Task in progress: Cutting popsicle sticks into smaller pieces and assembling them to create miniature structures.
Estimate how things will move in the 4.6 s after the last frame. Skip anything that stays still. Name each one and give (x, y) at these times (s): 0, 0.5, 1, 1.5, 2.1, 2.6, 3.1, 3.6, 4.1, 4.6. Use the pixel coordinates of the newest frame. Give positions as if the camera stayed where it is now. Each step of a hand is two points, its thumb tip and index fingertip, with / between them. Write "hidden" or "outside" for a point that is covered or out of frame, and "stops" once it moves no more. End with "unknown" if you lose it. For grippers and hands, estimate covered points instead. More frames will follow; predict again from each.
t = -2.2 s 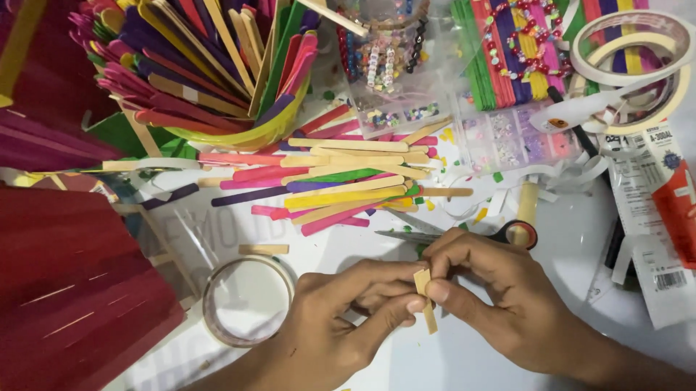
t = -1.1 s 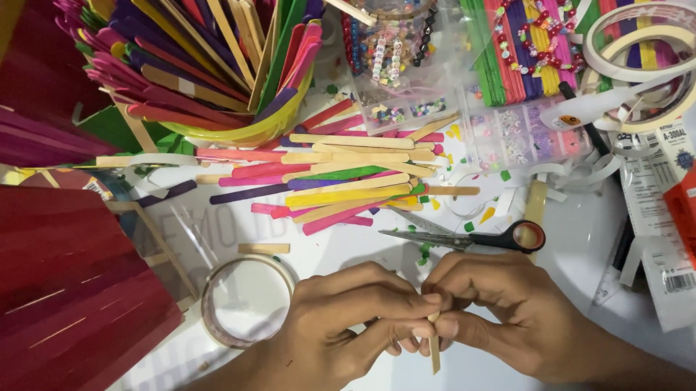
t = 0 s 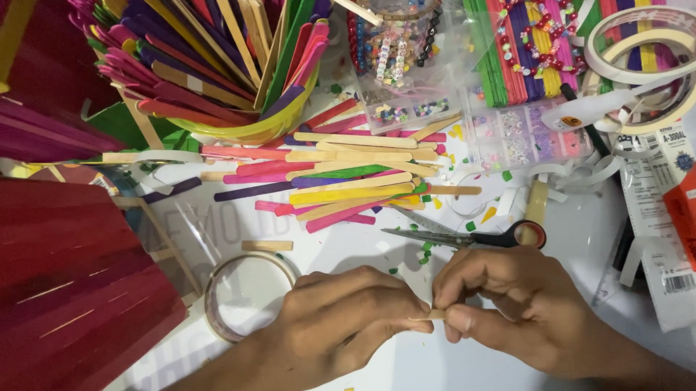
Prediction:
black-handled scissors: (470, 239) (470, 239) (470, 239) (470, 239) (470, 239) (470, 239) (467, 246) (534, 288) (444, 298) (429, 298)
plain wooden popsicle stick: (462, 311) (469, 302) (470, 300) (464, 299) (469, 299) (447, 251) (425, 220) (405, 206) (442, 237) (449, 249)
short wooden stick piece: (433, 315) (437, 308) (434, 310) (425, 313) (418, 304) (410, 261) (385, 236) (365, 227) (390, 261) (406, 270)
left hand: (417, 322)/(426, 314) (427, 324)/(428, 302) (424, 326)/(427, 312) (427, 324)/(424, 307) (428, 312)/(428, 298) (392, 269)/(396, 263) (367, 242)/(373, 232) (349, 235)/(355, 229) (375, 270)/(374, 261) (391, 283)/(392, 266)
right hand: (454, 313)/(443, 310) (453, 316)/(455, 303) (450, 313)/(453, 305) (447, 315)/(445, 302) (441, 304)/(453, 289) (522, 222)/(505, 204) (514, 290)/(479, 241) (543, 339)/(505, 261) (472, 383)/(432, 284) outside/(432, 306)

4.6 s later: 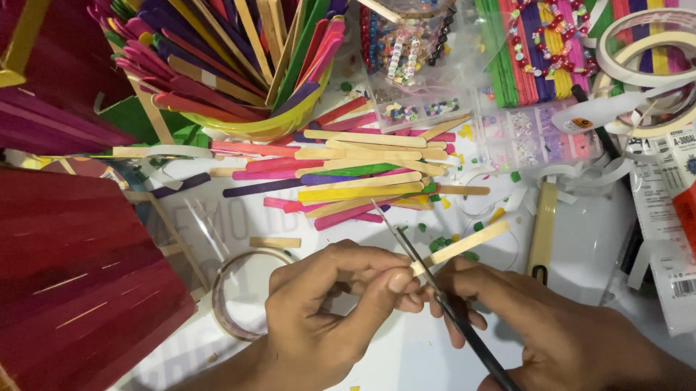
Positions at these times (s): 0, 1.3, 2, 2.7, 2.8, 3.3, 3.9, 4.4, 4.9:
black-handled scissors: (440, 295) (437, 296) (437, 299) (439, 304) (439, 304) (437, 305) (538, 204) (545, 217) (578, 220)
plain wooden popsicle stick: (461, 247) (462, 252) (465, 260) (471, 274) (471, 273) (342, 95) (342, 95) (342, 95) hidden
short wooden stick piece: (418, 267) (420, 273) (421, 279) (426, 290) (426, 288) (424, 292) (405, 274) (394, 263) (394, 263)
left hand: (403, 279)/(403, 262) (410, 286)/(406, 270) (411, 291)/(405, 276) (415, 301)/(415, 286) (415, 299)/(413, 286) (415, 301)/(409, 286) (414, 276)/(404, 277) (380, 244)/(398, 233) (332, 121)/(345, 118)
right hand: outside/(438, 305) (454, 384)/(421, 282) (451, 387)/(423, 285) (459, 389)/(433, 289) (454, 389)/(429, 287) (438, 385)/(414, 301) (515, 322)/(494, 209) (486, 313)/(494, 213) (497, 314)/(520, 221)

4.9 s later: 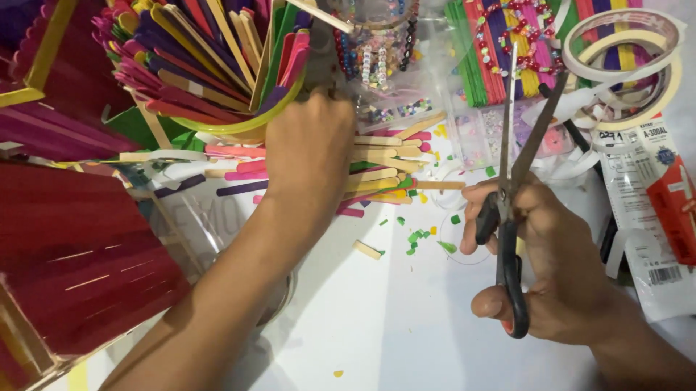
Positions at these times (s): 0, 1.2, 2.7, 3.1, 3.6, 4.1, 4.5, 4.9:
black-handled scissors: (507, 198) (437, 258) (434, 229) stops
thin roll of tape: (274, 298) (274, 298) (274, 298) (274, 298) (274, 298) (252, 279) (319, 318) (327, 322)
plain wooden popsicle stick: hidden (355, 213) (332, 257) (356, 233) (409, 253) (471, 234) (466, 260) (473, 276)
short wooden stick piece: (368, 250) (368, 250) hidden (422, 258) (439, 248) (509, 228) (490, 249) (474, 252)
left hand: (319, 125)/(331, 122) (366, 224)/(362, 208) (370, 273)/(375, 258) (370, 244)/(369, 231) (402, 285)/(396, 246) (336, 316)/(329, 309) (346, 347)/(341, 347) (305, 337)/(300, 335)
right hand: (465, 297)/(483, 209) (426, 344)/(423, 236) (382, 279)/(389, 286) (430, 263)/(430, 257) (438, 257)/(431, 245) (505, 239)/(503, 227) (486, 258)/(483, 249) (483, 258)/(478, 243)

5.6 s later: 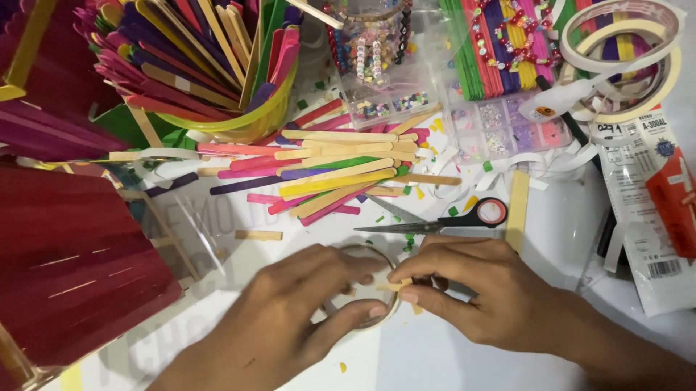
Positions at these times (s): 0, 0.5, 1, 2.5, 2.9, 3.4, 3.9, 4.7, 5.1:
plain wooden popsicle stick: (413, 301) (409, 289) (406, 279) (403, 283) (402, 286) (401, 288) (408, 280) stops
short wooden stick piece: (391, 286) (355, 287) (362, 287) hidden hidden hidden (337, 287) stops
left hand: (382, 313)/(383, 271) (345, 284)/(353, 277) (352, 290)/(356, 281) (386, 289)/(396, 272) (393, 298)/(400, 269) (392, 292)/(399, 277) (391, 283)/(400, 276) (393, 285)/(394, 277) (392, 287)/(394, 276)
right hand: (405, 293)/(397, 278) (413, 270)/(409, 254) (404, 290)/(409, 258) (418, 291)/(414, 281) (418, 294)/(416, 285) (413, 294)/(417, 293) (410, 287)/(416, 286) (417, 280)/(415, 277) (412, 282)/(413, 273)

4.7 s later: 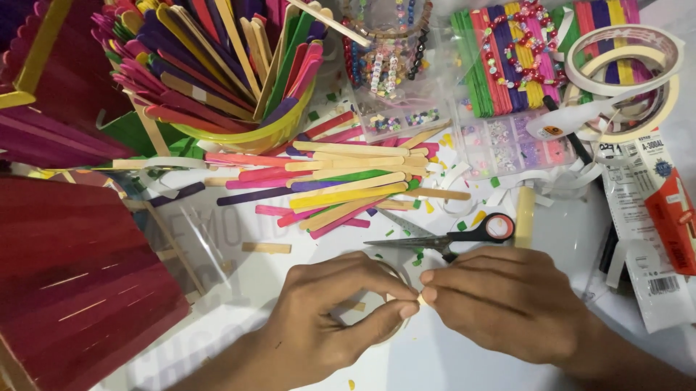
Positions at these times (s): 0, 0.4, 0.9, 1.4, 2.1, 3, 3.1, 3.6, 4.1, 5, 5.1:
black-handled scissors: (446, 241) (446, 241) (446, 241) (445, 242) (490, 255) (419, 292) (416, 293) stops
plain wooden popsicle stick: (421, 299) (419, 298) (417, 299) (394, 230) (379, 217) (406, 253) (405, 253) (402, 252) (404, 251) (403, 263) (405, 265)
short wooden stick piece: hidden hidden hidden (376, 239) (362, 227) (386, 264) (386, 264) (385, 262) (386, 262) (388, 273) (390, 274)
left hand: (411, 305)/(413, 297) (410, 307)/(414, 296) (410, 303)/(413, 294) (367, 250)/(362, 243) (354, 237)/(359, 222) (375, 274)/(374, 258) (374, 273)/(373, 258) (373, 272)/(376, 261) (374, 273)/(376, 257) (379, 281)/(383, 273) (380, 282)/(385, 274)
right hand: (433, 298)/(431, 295) (425, 300)/(427, 291) (424, 303)/(426, 293) (481, 290)/(461, 240) (551, 293)/(526, 246) (450, 383)/(418, 273) (450, 383)/(411, 274) (451, 376)/(401, 286) (441, 379)/(398, 282) (426, 372)/(424, 231) (427, 377)/(423, 241)

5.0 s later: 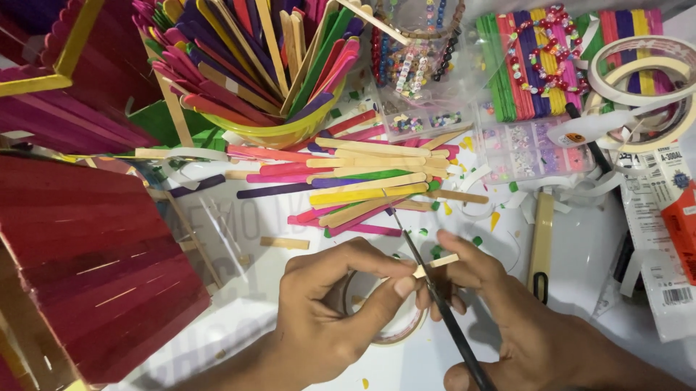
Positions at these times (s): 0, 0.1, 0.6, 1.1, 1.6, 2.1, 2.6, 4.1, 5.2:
black-handled scissors: (435, 293) (435, 294) (434, 291) (433, 290) (508, 243) (477, 203) (488, 199) stops
plain wooden popsicle stick: (440, 262) (443, 264) (443, 270) (435, 264) (426, 258) (426, 258) (432, 256) (441, 306) hidden
short wooden stick piece: (420, 272) (421, 273) (419, 271) (419, 270) (434, 314) hidden hidden hidden hidden
left hand: (410, 280)/(414, 271) (411, 281)/(416, 273) (413, 279)/(414, 274) (411, 276)/(414, 276) (414, 325)/(428, 313) (412, 289)/(421, 277) (397, 287)/(410, 282) (433, 329)/(433, 308) (415, 300)/(412, 299)
right hand: (444, 373)/(446, 233) (445, 378)/(445, 242) (459, 380)/(446, 256) (440, 361)/(439, 271) (506, 334)/(507, 231) (517, 254)/(502, 222) (429, 263)/(427, 242) (444, 329)/(447, 301) (532, 161)/(525, 157)

